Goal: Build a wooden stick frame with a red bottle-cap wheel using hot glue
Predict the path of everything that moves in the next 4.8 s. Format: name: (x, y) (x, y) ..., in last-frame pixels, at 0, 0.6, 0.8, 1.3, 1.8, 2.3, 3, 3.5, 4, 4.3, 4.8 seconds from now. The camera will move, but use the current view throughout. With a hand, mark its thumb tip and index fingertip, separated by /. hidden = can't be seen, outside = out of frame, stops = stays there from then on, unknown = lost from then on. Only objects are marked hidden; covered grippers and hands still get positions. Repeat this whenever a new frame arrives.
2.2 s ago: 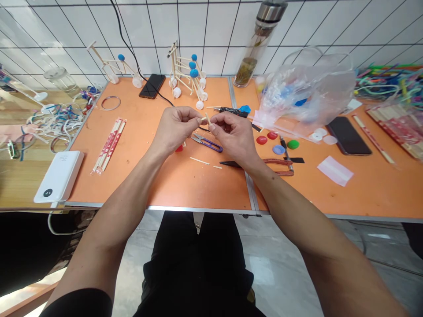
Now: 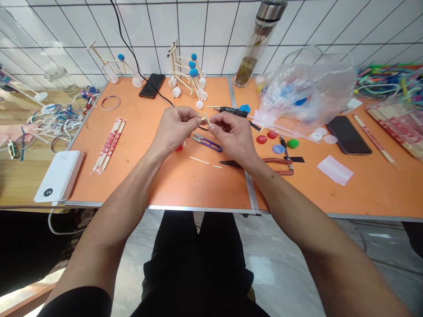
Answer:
T-shaped wooden stick assembly: (206, 117) (206, 117) (205, 114) (195, 116) (200, 116) (202, 116) (215, 103) (206, 111) (204, 113) stops
left hand: (203, 122)/(203, 124) (203, 119)/(202, 122) (199, 112)/(198, 116) (199, 105)/(199, 109) (206, 111)/(204, 112) (208, 111)/(204, 113) (185, 93)/(179, 93) (205, 105)/(200, 108) (203, 110)/(199, 112) (203, 110)/(199, 114) (202, 111)/(198, 116)
right hand: (203, 122)/(207, 128) (207, 117)/(208, 122) (223, 107)/(215, 116) (195, 125)/(201, 125) (189, 128)/(200, 129) (190, 128)/(202, 128) (213, 112)/(218, 120) (214, 118)/(218, 127) (213, 121)/(215, 128) stops

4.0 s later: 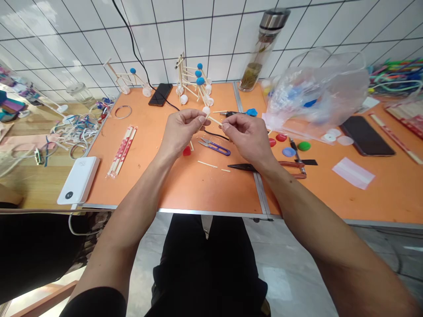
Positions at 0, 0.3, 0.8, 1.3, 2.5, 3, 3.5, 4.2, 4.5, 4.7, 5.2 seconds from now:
left hand: (211, 116)/(207, 118) (211, 116)/(206, 120) (210, 117)/(206, 122) (208, 119)/(206, 124) (208, 120)/(207, 123) (207, 121)/(206, 127) stops

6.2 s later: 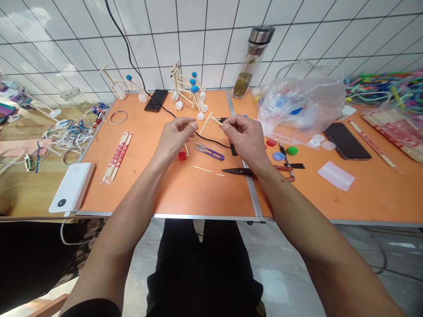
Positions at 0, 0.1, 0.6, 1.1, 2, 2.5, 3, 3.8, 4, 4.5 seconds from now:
T-shaped wooden stick assembly: (212, 119) (213, 119) (203, 128) (223, 110) (214, 122) (212, 133) (212, 136) (231, 121) stops
thin wooden stick: (203, 169) (203, 169) (203, 169) (203, 169) (203, 169) (203, 169) (203, 169) (203, 169) (206, 171) (209, 154)
left hand: (201, 123)/(198, 123) (204, 125)/(199, 123) (218, 136)/(210, 132) (214, 133)/(218, 124) (211, 127)/(206, 132) (208, 136)/(210, 139) (208, 137)/(210, 140) (199, 153)/(201, 156) (194, 164)/(199, 169) (200, 154)/(201, 157)
right hand: (221, 127)/(223, 132) (221, 126)/(223, 131) (212, 133)/(214, 137) (220, 122)/(219, 127) (222, 122)/(219, 125) (212, 134)/(215, 133) (212, 138)/(216, 137) (230, 121)/(234, 123) (231, 119)/(236, 122) (231, 117)/(236, 120)

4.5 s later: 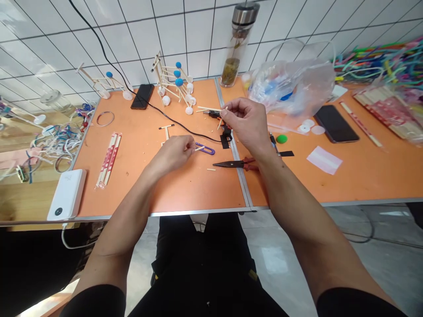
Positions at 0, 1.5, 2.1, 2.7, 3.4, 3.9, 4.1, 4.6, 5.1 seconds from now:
T-shaped wooden stick assembly: (217, 114) (205, 116) stops
thin wooden stick: (198, 150) (192, 126) stops
left hand: (189, 151)/(191, 153) (197, 124)/(192, 127) stops
right hand: (216, 111)/(221, 114) (204, 114)/(211, 117) (204, 114)/(210, 117) (203, 114)/(211, 117) (203, 114)/(211, 117) (202, 115)/(209, 118) (203, 115)/(209, 118) (201, 117)/(209, 118) (199, 122)/(207, 119)

